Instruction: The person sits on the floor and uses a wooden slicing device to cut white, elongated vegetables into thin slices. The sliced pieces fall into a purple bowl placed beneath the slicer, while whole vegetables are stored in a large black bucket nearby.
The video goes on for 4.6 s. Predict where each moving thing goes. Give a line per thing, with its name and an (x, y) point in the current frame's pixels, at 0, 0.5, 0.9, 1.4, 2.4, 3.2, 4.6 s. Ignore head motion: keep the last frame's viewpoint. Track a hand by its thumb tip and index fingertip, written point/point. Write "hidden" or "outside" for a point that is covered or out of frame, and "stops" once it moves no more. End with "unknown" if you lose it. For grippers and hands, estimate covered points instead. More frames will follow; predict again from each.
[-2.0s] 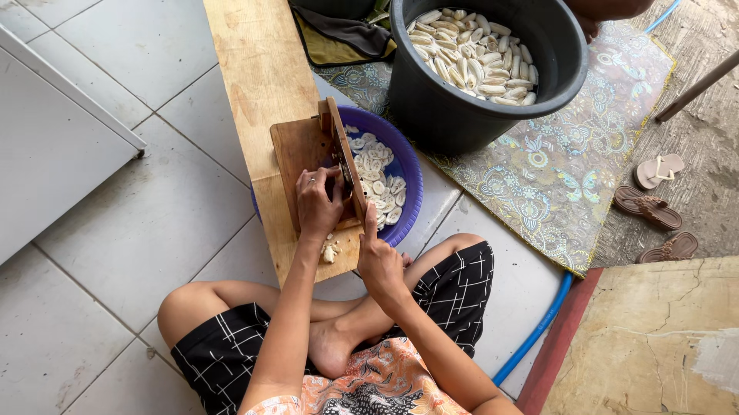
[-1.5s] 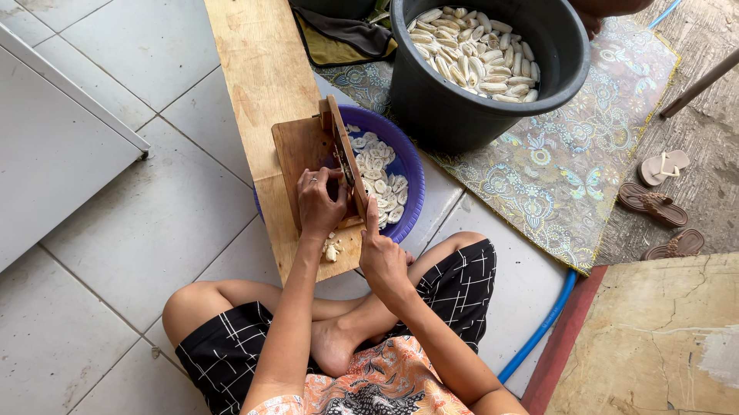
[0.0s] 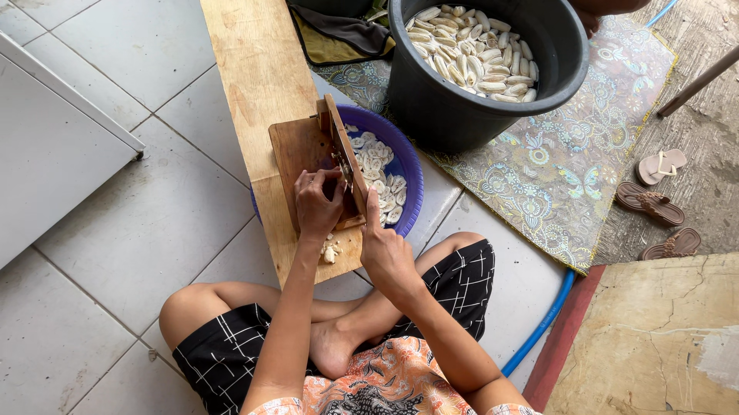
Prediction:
right hand: (365, 228)/(372, 189) (367, 223)/(373, 183) (367, 233)/(373, 193) (364, 239)/(373, 204) (367, 223)/(373, 182) (365, 238)/(372, 202) (366, 228)/(374, 188)

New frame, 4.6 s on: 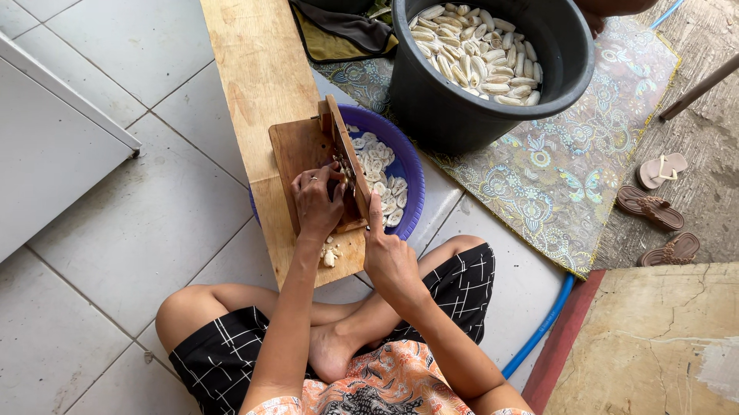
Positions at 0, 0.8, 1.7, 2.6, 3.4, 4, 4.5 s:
right hand: (367, 235)/(375, 193) (367, 237)/(375, 195) (365, 243)/(374, 208) (369, 237)/(377, 195) (366, 243)/(374, 208) (369, 236)/(376, 198) (368, 240)/(376, 200)

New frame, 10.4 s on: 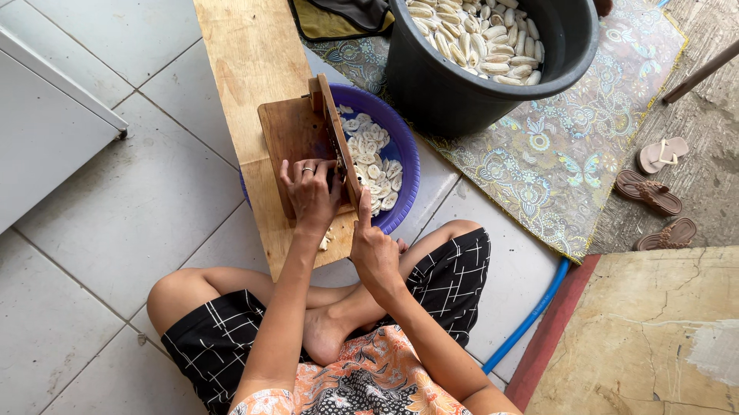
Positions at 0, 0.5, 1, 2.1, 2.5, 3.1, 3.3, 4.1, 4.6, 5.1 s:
wooden slicer blade lever: (342, 148) (340, 148) (341, 148) (341, 146) (341, 147) (340, 146) (340, 147) (335, 165) stops
left hand: (338, 179)/(335, 167) (340, 175)/(337, 169) (342, 182)/(339, 182) (323, 237)/(324, 237) (332, 232)/(332, 228) (326, 219)/(328, 218) (321, 210)/(326, 199) (323, 189)/(312, 168) stops
right hand: (357, 226)/(367, 191) (357, 227)/(366, 192) (355, 228)/(366, 193) (357, 227)/(366, 191) (357, 227)/(367, 192) (357, 226)/(367, 191) (356, 226)/(367, 192) (362, 207)/(369, 180) (356, 162)/(354, 138) (337, 163)/(331, 133)

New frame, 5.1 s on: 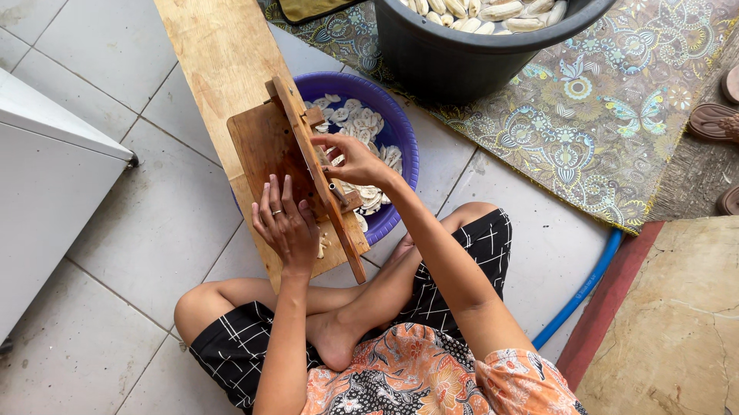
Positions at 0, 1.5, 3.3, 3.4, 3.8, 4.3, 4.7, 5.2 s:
wooden slicer blade lever: (316, 175) (316, 175) (316, 175) (316, 175) (316, 175) (316, 175) (316, 175) (330, 168)
whole peeled white banana: hidden hidden (496, 8) (497, 3) outside outside (336, 108) (282, 181)
right hand: (317, 168)/(307, 135) (366, 190)/(359, 164) (488, 29)/(504, 13) (498, 12)/outside outside outside (343, 133)/(355, 114) (296, 215)/(297, 186)

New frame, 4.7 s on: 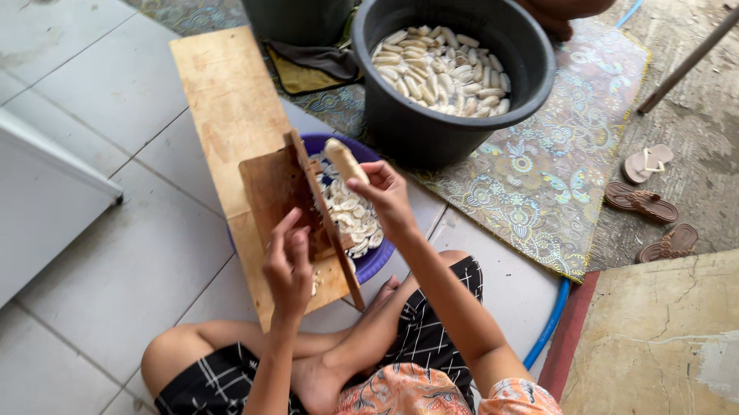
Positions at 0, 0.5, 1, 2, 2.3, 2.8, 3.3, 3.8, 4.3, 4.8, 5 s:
wooden slicer blade lever: (326, 217) (328, 213) (323, 202) (328, 201) (328, 200) (328, 201) (327, 201) (328, 201) (328, 199) (327, 195) (326, 193)
whole peeled white banana: (345, 163) (293, 217) (295, 200) (308, 202) (308, 203) (308, 202) (308, 203) stops
left hand: (299, 235)/(296, 209) (286, 223)/(281, 203) (295, 200)/(289, 185) (316, 210)/(303, 185) (317, 210)/(306, 188) (323, 212)/(305, 190) (312, 209)/(304, 193) (320, 215)/(310, 192) (318, 220)/(312, 195) stops
right hand: (349, 183)/(360, 169) (303, 248)/(309, 221) (329, 269)/(338, 227) (344, 276)/(353, 239) (342, 269)/(350, 244) (344, 270)/(349, 245) (344, 270)/(348, 245) (345, 272)/(348, 247) (343, 269)/(348, 249) (343, 254)/(346, 239) (341, 249)/(347, 234)

